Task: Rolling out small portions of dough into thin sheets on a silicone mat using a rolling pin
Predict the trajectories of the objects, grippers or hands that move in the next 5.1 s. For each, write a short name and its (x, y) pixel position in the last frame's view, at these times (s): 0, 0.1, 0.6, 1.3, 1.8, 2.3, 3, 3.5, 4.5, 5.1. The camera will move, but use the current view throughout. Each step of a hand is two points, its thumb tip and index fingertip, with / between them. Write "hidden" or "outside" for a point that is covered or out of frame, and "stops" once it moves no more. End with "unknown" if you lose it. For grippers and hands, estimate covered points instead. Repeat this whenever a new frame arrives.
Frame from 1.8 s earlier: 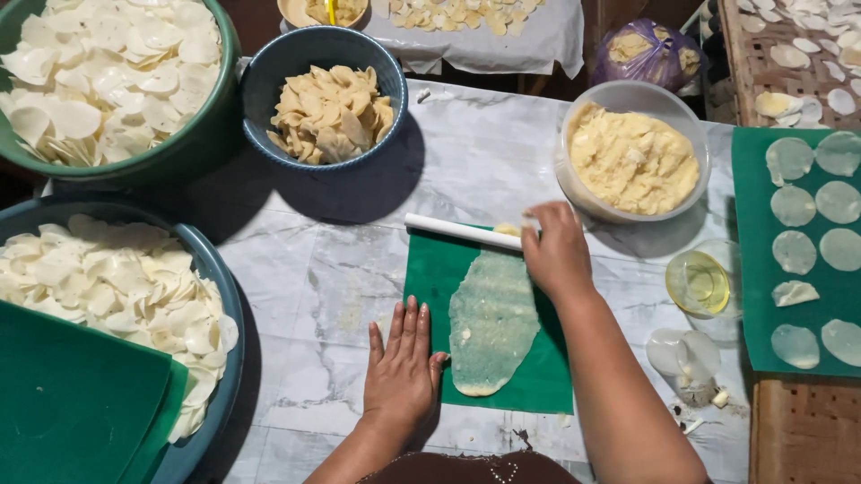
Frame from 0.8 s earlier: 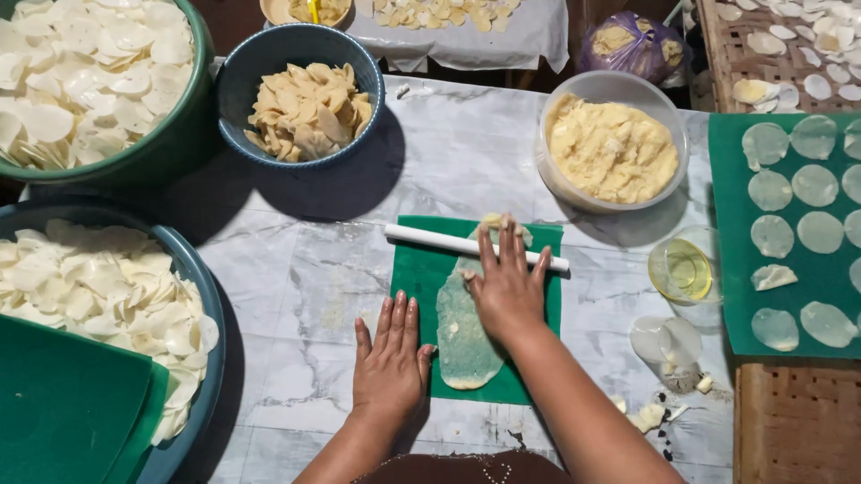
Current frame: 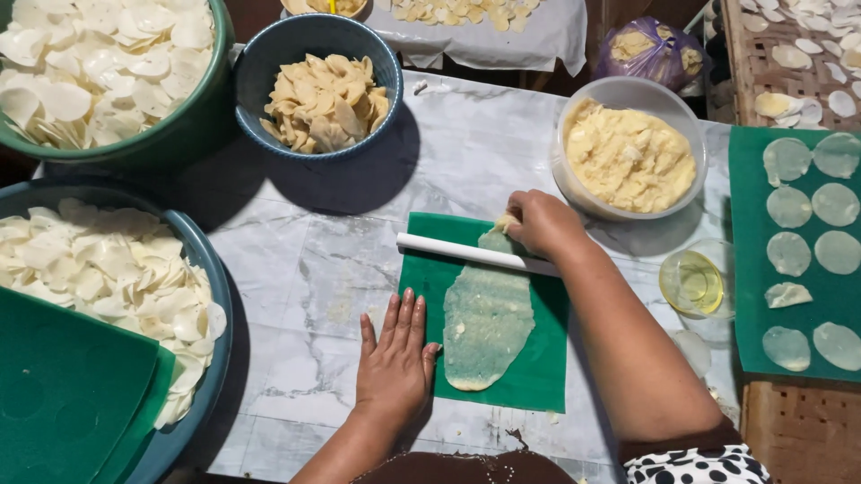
white rolling pin: (484, 255) (484, 255) (484, 255) (484, 255) (493, 253) (488, 282) (480, 300) (482, 289) (472, 324) (472, 325)
small green silicone mat: (483, 311) (483, 311) (483, 311) (483, 311) (483, 311) (483, 311) (481, 322) (480, 325) (497, 333) (493, 338)
small dough scrap: (507, 223) (510, 215) (498, 211) (461, 270) (459, 278) stops
left hand: (433, 345)/(420, 300) (434, 345)/(420, 300) (436, 346)/(420, 302) (434, 348)/(422, 303) (425, 320)/(421, 297) (429, 288)/(433, 260) (436, 295)/(431, 254) (465, 410)/(461, 350) (442, 399)/(458, 393) (447, 411)/(460, 398)
right hand: (512, 227)/(513, 219) (517, 221)/(519, 213) (506, 223)/(522, 203) (473, 271)/(459, 259) (517, 264)/(514, 252) (516, 298)/(504, 280) (494, 320)/(504, 281) (504, 309)/(487, 280) (465, 326)/(494, 279) (506, 338)/(489, 311)

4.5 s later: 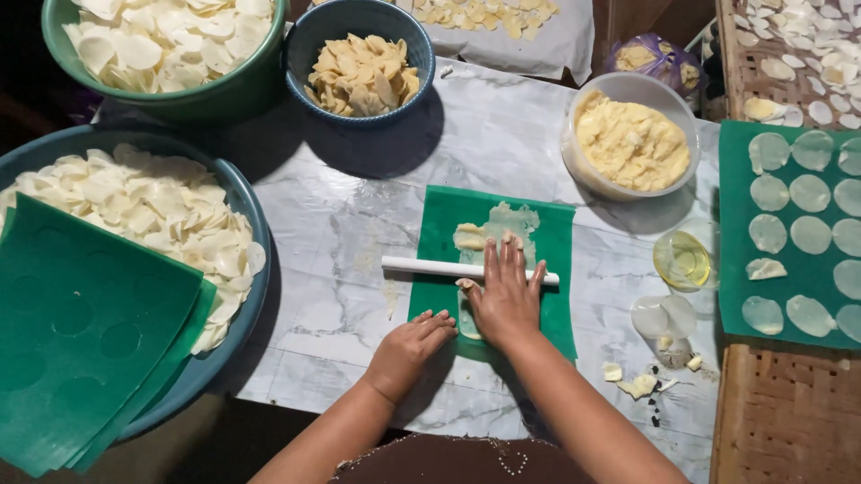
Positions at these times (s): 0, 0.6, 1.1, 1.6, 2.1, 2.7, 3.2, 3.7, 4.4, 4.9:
white rolling pin: (471, 270) (471, 272) (475, 241) (475, 250) (478, 236) (481, 239) (481, 228) (478, 231) (477, 206) (471, 244)
small green silicone mat: (494, 273) (491, 272) (481, 240) stops
thin translucent dough sheet: (492, 273) (491, 273) (480, 268) (479, 264) (478, 267) (479, 267) (479, 275) (473, 271) (476, 274) (472, 265)
left hand: (441, 339)/(455, 334) (445, 346)/(457, 335) (445, 216)/(437, 188) (440, 241)/(436, 205) (444, 220)/(442, 187) (443, 209)/(436, 178) (454, 207)/(443, 179) (448, 204)/(437, 174) (431, 201)/(436, 186) (437, 196)/(428, 171)
right hand: (464, 276)/(492, 237) (500, 289)/(487, 262) (489, 257)/(496, 221) (496, 273)/(488, 248) (497, 253)/(505, 221) (495, 243)/(515, 213) (488, 228)/(507, 201) (483, 236)/(510, 206) (507, 228)/(502, 207) (491, 225)/(503, 195)

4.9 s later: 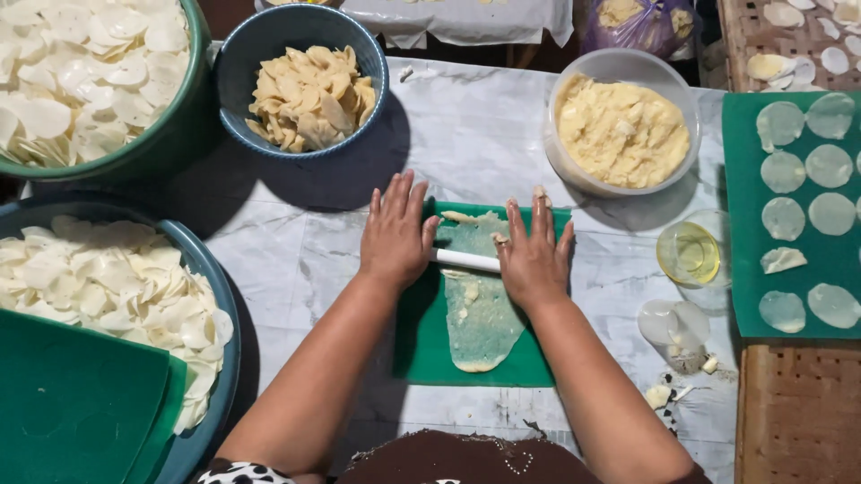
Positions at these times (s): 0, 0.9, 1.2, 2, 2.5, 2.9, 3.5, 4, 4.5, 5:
white rolling pin: (478, 262) (480, 248) (492, 224) (610, 274) (650, 298) stops
small green silicone mat: (483, 294) (489, 285) (491, 292) (525, 310) stops
thin translucent dough sheet: (482, 296) (482, 290) (489, 293) (536, 310) stops
left hand: (435, 217)/(421, 187) (467, 373)/(431, 309) (467, 379)/(433, 311) (456, 377)/(430, 310) (459, 381)/(435, 312) (459, 382)/(435, 313) (455, 382)/(436, 319) (611, 273)/(635, 172) (629, 236)/(634, 141) (633, 237)/(640, 146)
right hand: (499, 240)/(510, 204) (468, 254)/(473, 213) (485, 194)/(506, 153) (605, 329)/(628, 292) (728, 249)/(727, 247) (708, 275)/(700, 263) (708, 253)/(704, 248) (678, 155)/(680, 121) (652, 166)/(653, 146) (676, 168)/(700, 126)

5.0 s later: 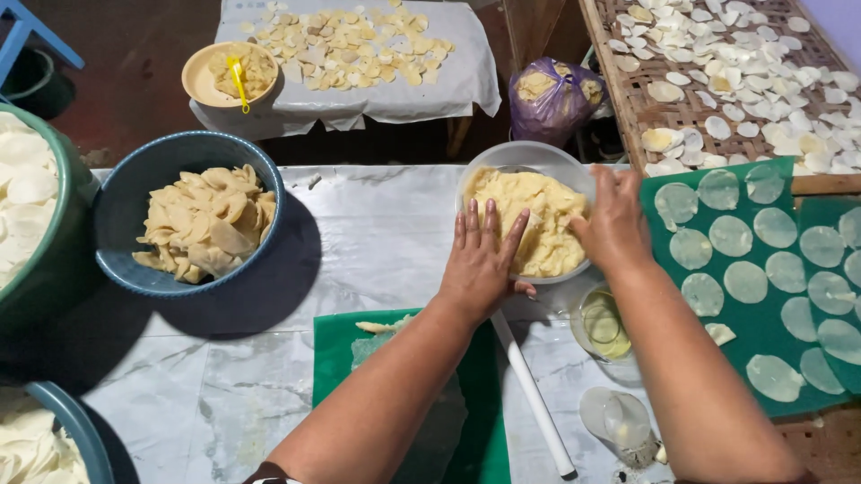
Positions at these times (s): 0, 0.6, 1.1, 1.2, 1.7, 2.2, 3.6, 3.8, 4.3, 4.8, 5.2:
yellow dough lump: hidden hidden hidden hidden hidden hidden hidden hidden (580, 213) (633, 241) (433, 395)
left hand: (539, 296)/(528, 209) (537, 295)/(525, 208) (538, 294)/(525, 208) (538, 295)/(524, 208) (536, 294)/(523, 210) (542, 295)/(525, 213) (540, 293)/(523, 209) (539, 296)/(520, 209) (538, 296)/(518, 210) (525, 309)/(511, 218) (343, 332)/(311, 284)
right hand: (574, 220)/(586, 180) (566, 208)/(579, 202) (579, 206)/(582, 195) (568, 202)/(575, 194) (559, 209)/(578, 194) (611, 164)/(607, 163) (557, 224)/(565, 202) (559, 231)/(566, 212) (579, 234)/(585, 201) (621, 271)/(644, 219) (458, 400)/(462, 367)

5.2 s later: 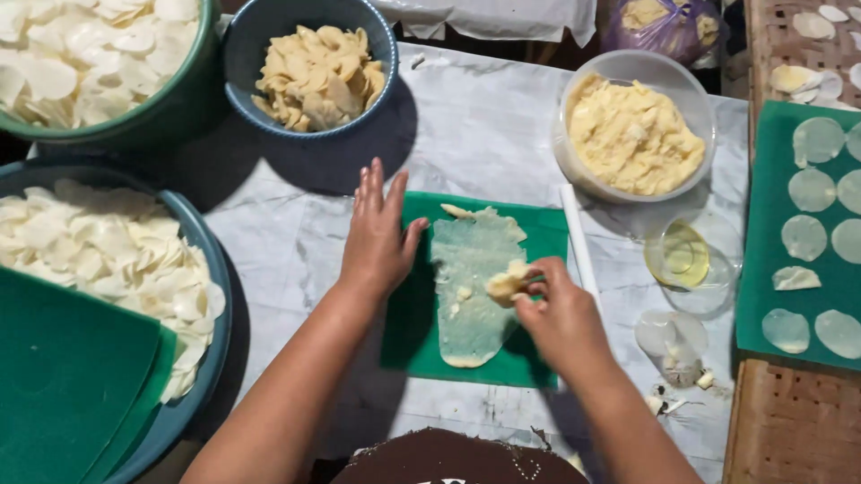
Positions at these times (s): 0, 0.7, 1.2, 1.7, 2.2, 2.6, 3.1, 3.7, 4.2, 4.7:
white rolling pin: (585, 269) (585, 269) (571, 275) (460, 295) (458, 282) (454, 256) (454, 279) (451, 285) (463, 308) (460, 297)
thin translucent dough sheet: (476, 286) (476, 286) (476, 286) (482, 274) (475, 274) (475, 275) (474, 274) (472, 282) (497, 292) (494, 281)
yellow dough lump: (507, 284) (440, 283) (440, 283) (443, 278) (440, 288) (438, 274) (440, 274) (436, 278) hidden hidden
left hand: (427, 225)/(410, 174) (414, 302)/(411, 267) (387, 288)/(379, 253) (427, 244)/(415, 207) (416, 242)/(405, 203) (415, 213)/(390, 179) (410, 241)/(397, 201) (408, 239)/(386, 201) (444, 371)/(443, 345) (439, 363)/(439, 341)
right hand: (522, 300)/(530, 273) (502, 298)/(497, 263) (583, 318)/(592, 285) (474, 302)/(464, 276) (475, 283)/(486, 247) (475, 246)/(496, 255) (476, 282)/(485, 242) (468, 264)/(488, 224) (416, 290)/(423, 251) (415, 269)/(435, 228)

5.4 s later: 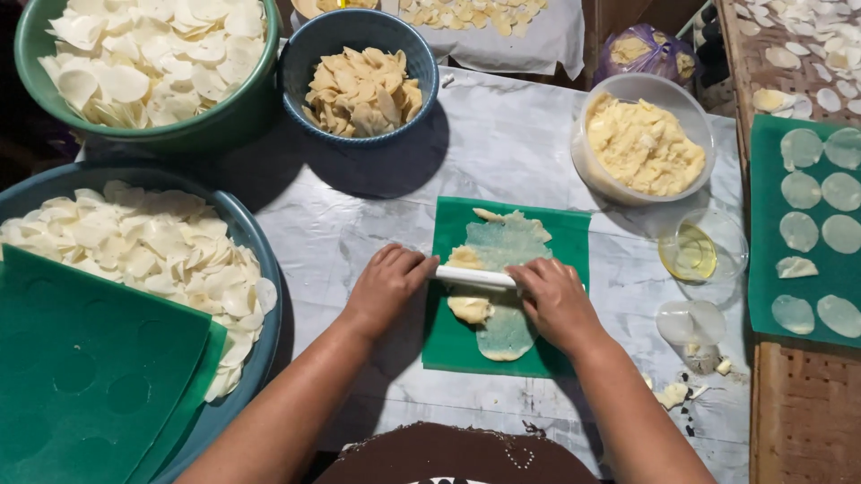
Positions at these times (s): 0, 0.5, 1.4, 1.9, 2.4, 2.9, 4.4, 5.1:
white rolling pin: (487, 278) (485, 267) (481, 272) (485, 289) (485, 264) (468, 272) (482, 249) (489, 258)
thin translucent dough sheet: (503, 286) (499, 293) (493, 300) (498, 291) (492, 297) (491, 306) (504, 293) (494, 296)
yellow dough lump: (468, 289) (465, 300) (464, 305) (461, 299) (462, 306) (464, 315) stops
left hand: (427, 277)/(433, 261) (426, 267)/(433, 257) (436, 234)/(421, 201) (414, 283)/(423, 267) (433, 257)/(435, 217) (449, 289)/(431, 240) (450, 339)/(427, 290) (439, 253)/(449, 230)
right hand: (521, 299)/(510, 277) (522, 287)/(512, 266) (490, 254)/(502, 216) (516, 314)/(504, 289) (502, 278)/(515, 236) (489, 270)/(506, 232) (453, 248)/(461, 208) (517, 281)/(510, 247)

